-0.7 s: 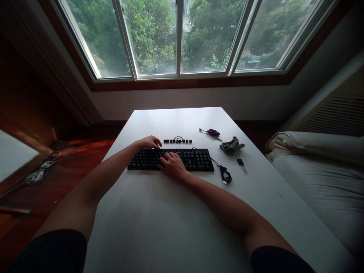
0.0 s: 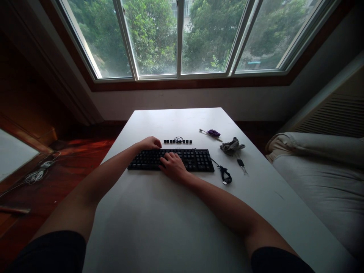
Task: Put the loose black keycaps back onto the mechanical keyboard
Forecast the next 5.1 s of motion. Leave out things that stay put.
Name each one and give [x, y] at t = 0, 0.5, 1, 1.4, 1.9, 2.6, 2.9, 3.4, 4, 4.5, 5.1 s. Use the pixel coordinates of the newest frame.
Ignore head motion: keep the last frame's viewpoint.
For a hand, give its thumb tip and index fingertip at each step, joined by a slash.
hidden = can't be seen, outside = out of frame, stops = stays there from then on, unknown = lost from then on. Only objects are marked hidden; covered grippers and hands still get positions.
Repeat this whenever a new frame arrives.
black keycap: [166, 142] [166, 142] [166, 142] [166, 142] [164, 141] [162, 148] [161, 149] [161, 150] [162, 150] hidden hidden
left hand: [159, 149]/[161, 149] [160, 150]/[161, 149] [161, 151]/[162, 150] [163, 142]/[164, 140] [165, 142]/[165, 140] [162, 149]/[165, 148] [163, 148]/[164, 149] [162, 149]/[164, 149] [163, 150]/[164, 148] [169, 142]/[169, 140] [165, 145]/[166, 144]

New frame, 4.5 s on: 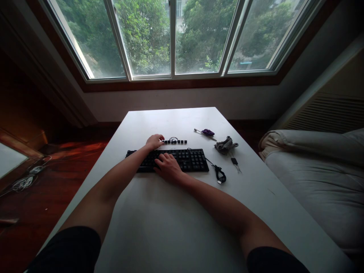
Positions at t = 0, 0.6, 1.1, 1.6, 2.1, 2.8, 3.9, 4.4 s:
black keycap: [163, 142] [160, 144] [160, 149] [160, 151] [160, 151] hidden hidden hidden
black keycap: [166, 142] [166, 142] [166, 142] [166, 142] [166, 142] [166, 142] [162, 149] [163, 151]
left hand: [164, 143]/[164, 140] [160, 146]/[161, 145] [160, 150]/[161, 149] [161, 150]/[161, 150] [161, 151]/[161, 150] [166, 142]/[166, 141] [163, 152]/[164, 150] [165, 151]/[163, 151]

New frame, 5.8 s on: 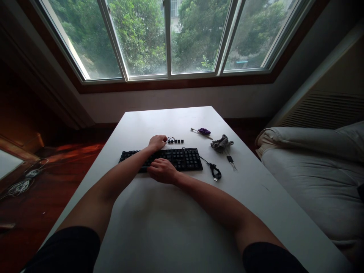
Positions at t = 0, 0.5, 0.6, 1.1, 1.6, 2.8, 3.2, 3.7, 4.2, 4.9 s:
black keycap: [166, 141] [163, 148] [163, 148] [163, 149] [162, 150] hidden hidden hidden hidden hidden
black keycap: [169, 142] [169, 142] [169, 142] [169, 142] [169, 142] [168, 141] [168, 141] [168, 141] [167, 149] [166, 150]
left hand: [165, 143]/[167, 141] [163, 150]/[166, 148] [163, 150]/[165, 148] [162, 149]/[165, 149] [164, 149]/[165, 149] [161, 151]/[161, 151] [158, 151]/[158, 151] [155, 149]/[155, 152] stops
right hand: [149, 172]/[151, 173] [151, 170]/[154, 173] [153, 167]/[155, 170] [152, 170]/[153, 172] [151, 170]/[152, 172] [167, 142]/[166, 139] [168, 141]/[168, 141] [169, 143]/[169, 140] [167, 151]/[167, 149] [166, 152]/[165, 150]

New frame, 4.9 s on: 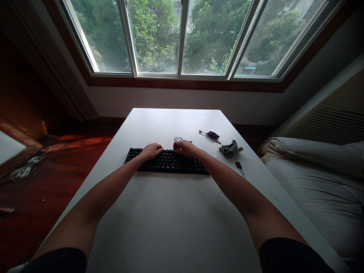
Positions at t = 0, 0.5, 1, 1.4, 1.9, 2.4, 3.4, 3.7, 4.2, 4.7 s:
black keycap: hidden hidden [181, 141] [182, 142] [181, 141] [177, 147] [178, 150] [178, 151] hidden hidden
left hand: [163, 149]/[163, 150] [163, 149]/[163, 150] [163, 149]/[162, 150] [163, 149]/[162, 150] [163, 149]/[162, 151] [166, 148]/[163, 151] [165, 150]/[165, 150] [165, 150]/[166, 150] [167, 147]/[166, 149] [184, 143]/[185, 140]
right hand: [175, 152]/[174, 150] [173, 150]/[175, 150] [180, 140]/[180, 141] [181, 143]/[180, 139] [181, 141]/[179, 141] [179, 148]/[177, 147] [177, 149]/[177, 150] [177, 151]/[177, 151] [190, 149]/[189, 150] [203, 153]/[201, 154]

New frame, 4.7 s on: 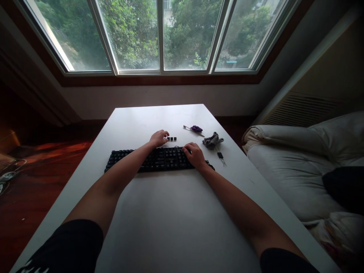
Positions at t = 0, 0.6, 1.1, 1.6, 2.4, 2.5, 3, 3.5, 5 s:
black keycap: [168, 139] [170, 141] [169, 146] [168, 147] [168, 147] [168, 147] [167, 148] [167, 148] hidden
black keycap: [172, 139] [172, 139] [172, 139] [172, 139] [172, 139] [172, 139] [172, 139] [172, 139] [171, 146]
left hand: [168, 140]/[169, 137] [170, 142]/[171, 143] [168, 148]/[170, 149] [168, 148]/[169, 149] [167, 149]/[169, 149] [167, 147]/[168, 148] [167, 149]/[168, 148] [168, 148]/[167, 148] [172, 147]/[172, 147]

